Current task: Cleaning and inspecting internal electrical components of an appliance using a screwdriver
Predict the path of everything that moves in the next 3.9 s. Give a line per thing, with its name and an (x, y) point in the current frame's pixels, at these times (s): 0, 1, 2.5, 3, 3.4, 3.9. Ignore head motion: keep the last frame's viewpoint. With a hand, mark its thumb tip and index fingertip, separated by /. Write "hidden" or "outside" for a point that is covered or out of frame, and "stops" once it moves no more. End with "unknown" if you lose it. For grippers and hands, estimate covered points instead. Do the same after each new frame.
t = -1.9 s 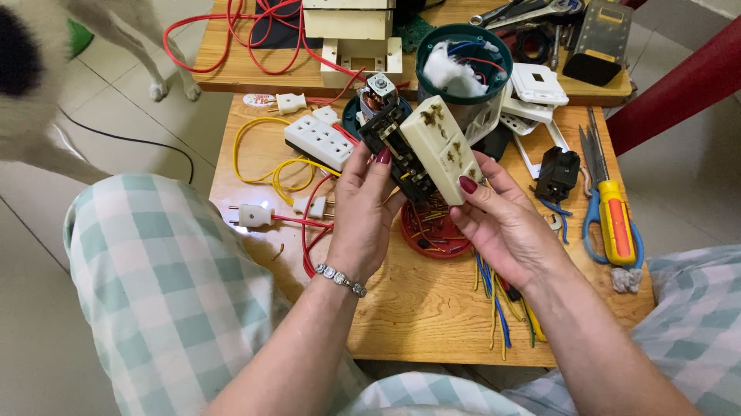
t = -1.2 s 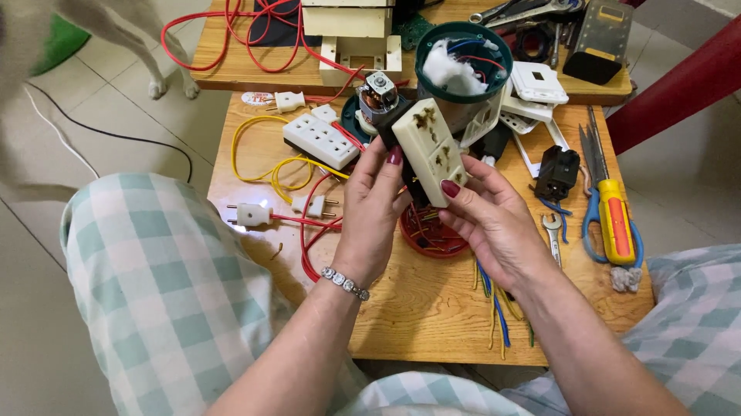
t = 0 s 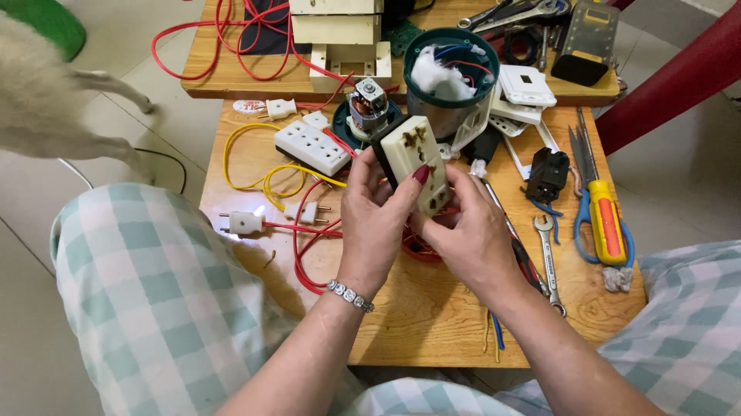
white scorched socket cover: (417, 165) (414, 156) (396, 157) (396, 168) (409, 173) (420, 176)
black socket base: (391, 156) (387, 157) (388, 177) (390, 183) (395, 185) (406, 188)
left hand: (426, 174)/(395, 144) (432, 157)/(388, 141) (366, 142)/(374, 147) (361, 156)/(361, 154) (390, 153)/(377, 133) (402, 156)/(385, 139)
right hand: (410, 220)/(435, 173) (427, 214)/(437, 156) (429, 197)/(435, 148) (420, 193)/(435, 146) (433, 183)/(426, 175) (444, 184)/(438, 173)

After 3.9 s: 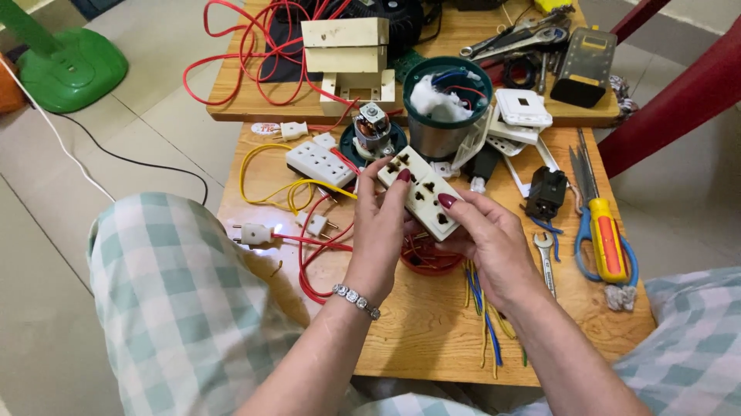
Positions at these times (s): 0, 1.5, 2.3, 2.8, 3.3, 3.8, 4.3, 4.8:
white scorched socket cover: (423, 192) (418, 194) (370, 181) (379, 185) (377, 189) (381, 191) (401, 195) (409, 199)
black socket base: (410, 203) hidden (363, 201) (371, 208) (370, 213) (368, 203) (378, 193) (386, 195)
small metal screw: hidden hidden hidden hidden hidden (444, 224) (427, 210) (419, 218)
left hand: (405, 173)/(391, 158) (422, 202)/(401, 183) (370, 180)/(355, 169) (375, 184)/(367, 177) (376, 186)/(365, 179) (380, 186)/(365, 182) (404, 198)/(390, 191) (414, 206)/(396, 191)
right hand: (444, 200)/(440, 190) (438, 210)/(437, 199) (467, 236)/(468, 230) (473, 238)/(469, 231) (448, 261)/(444, 256) (453, 235)/(453, 226) (440, 222)/(433, 206) (431, 225)/(429, 219)

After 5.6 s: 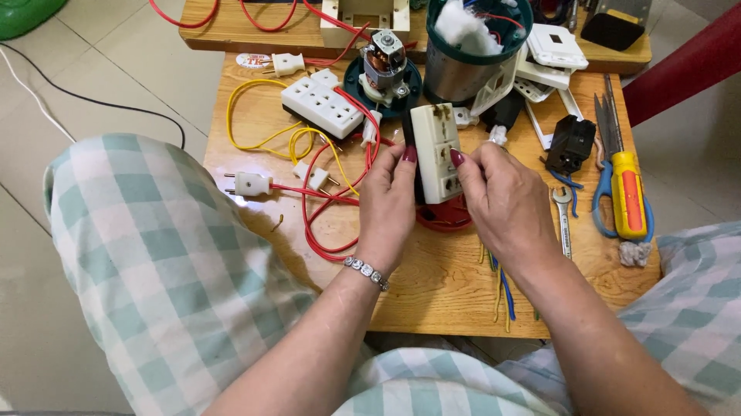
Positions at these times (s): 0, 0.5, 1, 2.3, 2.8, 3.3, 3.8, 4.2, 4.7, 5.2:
white scorched socket cover: (437, 153) (443, 153) (440, 154) (437, 154) (439, 153) (431, 142) (410, 142) (393, 143) (393, 143) (400, 150)
black socket base: (411, 146) (419, 152) (414, 146) (411, 143) (411, 143) (406, 145) hidden hidden hidden (375, 141)
small metal screw: hidden hidden hidden hidden hidden (441, 158) (419, 162) (403, 157) (403, 159) (409, 166)
left hand: (411, 156)/(419, 148) (414, 157)/(418, 149) (442, 158)/(415, 152) (441, 156)/(420, 146) (438, 152)/(422, 145) (422, 141)/(418, 141) (416, 132)/(398, 131) (395, 136)/(385, 132) (400, 132)/(383, 134) (411, 138)/(390, 138)
right hand: (465, 154)/(468, 176) (471, 161)/(463, 195) (461, 170)/(468, 198) (459, 172)/(463, 186) (458, 162)/(465, 192) (460, 156)/(457, 147) (480, 158)/(474, 143) (493, 211)/(489, 206) (471, 215)/(473, 218) (493, 196)/(483, 190)

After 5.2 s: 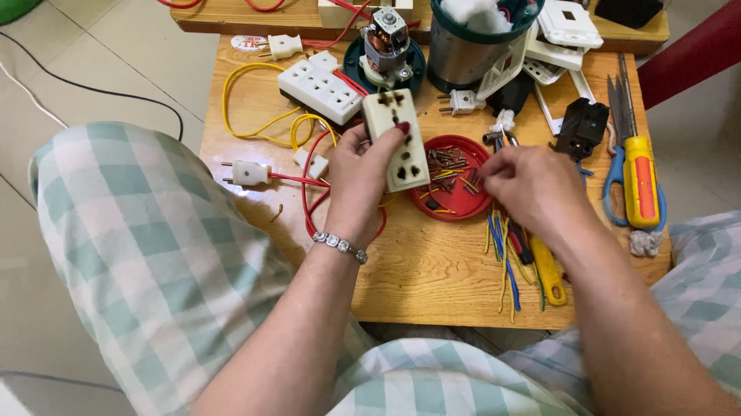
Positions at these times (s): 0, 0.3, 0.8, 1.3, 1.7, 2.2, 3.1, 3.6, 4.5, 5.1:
white scorched socket cover: (396, 140) (402, 144) (416, 154) (407, 155) (415, 159) (417, 162) (421, 168) (433, 171) (432, 176) (430, 177)
black socket base: (370, 131) (376, 132) (380, 134) (384, 135) (391, 142) (395, 144) (398, 148) (409, 148) stops
small metal screw: (405, 156) (411, 161) (420, 170) (411, 169) (418, 175) (420, 179) (422, 184) (429, 192) (432, 197) (431, 197)
small metal screw: hidden hidden hidden hidden hidden hidden (462, 170) (451, 145) (449, 144) (445, 142)
left hand: (406, 127)/(386, 127) (416, 135)/(395, 132) (430, 145)/(408, 139) (417, 143)/(388, 132) (426, 149)/(396, 135) (431, 155)/(402, 137) (432, 163)/(405, 142) (442, 170)/(422, 139) (445, 178)/(433, 146) (444, 178)/(428, 151)
right hand: (491, 186)/(481, 181) (475, 198)/(470, 190) (486, 167)/(486, 152) (473, 167)/(466, 146) (462, 171)/(457, 161) (467, 166)/(465, 160) (469, 180)/(471, 175) (459, 157)/(455, 150) (457, 140)/(468, 126) (461, 138)/(456, 131)

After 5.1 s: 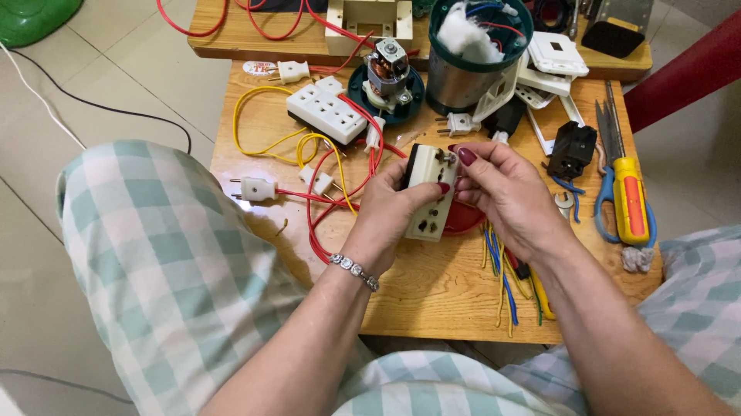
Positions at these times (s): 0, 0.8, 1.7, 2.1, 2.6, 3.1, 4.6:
white scorched socket cover: (432, 192) (434, 169) (398, 172) (398, 168) (398, 163) (400, 163) (408, 161)
black socket base: (410, 169) (412, 164) (374, 156) (375, 150) (377, 149) (380, 149) (390, 154)
orange tester screwdriver: hidden hidden (514, 212) (496, 169) (465, 171) (470, 170) (466, 186)
small metal screw: (433, 211) hidden (406, 190) (403, 189) hidden hidden hidden
small metal screw: (447, 158) hidden (406, 138) (413, 139) (417, 144) (419, 145) (428, 159)
left hand: (446, 193)/(430, 166) (444, 188)/(426, 152) (404, 169)/(395, 146) (410, 167)/(391, 137) (405, 170)/(392, 136) (408, 173)/(392, 136) (408, 184)/(407, 145)
right hand: (463, 155)/(457, 148) (461, 151)/(456, 183) (506, 200)/(523, 196) (493, 180)/(479, 161) (487, 186)/(473, 169) (488, 181)/(480, 164) (485, 204)/(464, 190)

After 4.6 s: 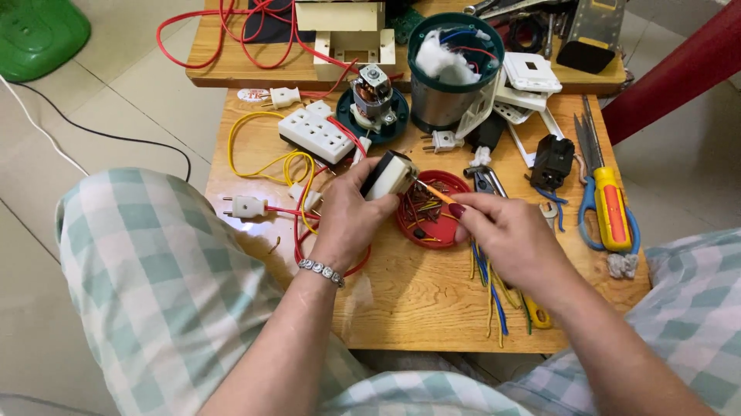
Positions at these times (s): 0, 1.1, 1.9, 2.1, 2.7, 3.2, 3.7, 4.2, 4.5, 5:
small metal screw: (412, 177) (401, 168) (406, 171) (400, 165) (400, 162) (403, 168) stops
right hand: (468, 218)/(449, 206) (453, 217)/(437, 193) (459, 208)/(444, 204) (441, 215)/(440, 196) (442, 209)/(435, 186) (453, 199)/(442, 200) (457, 211)/(436, 197) (444, 219)/(430, 193) (442, 203)/(449, 201) (453, 219)/(431, 197)

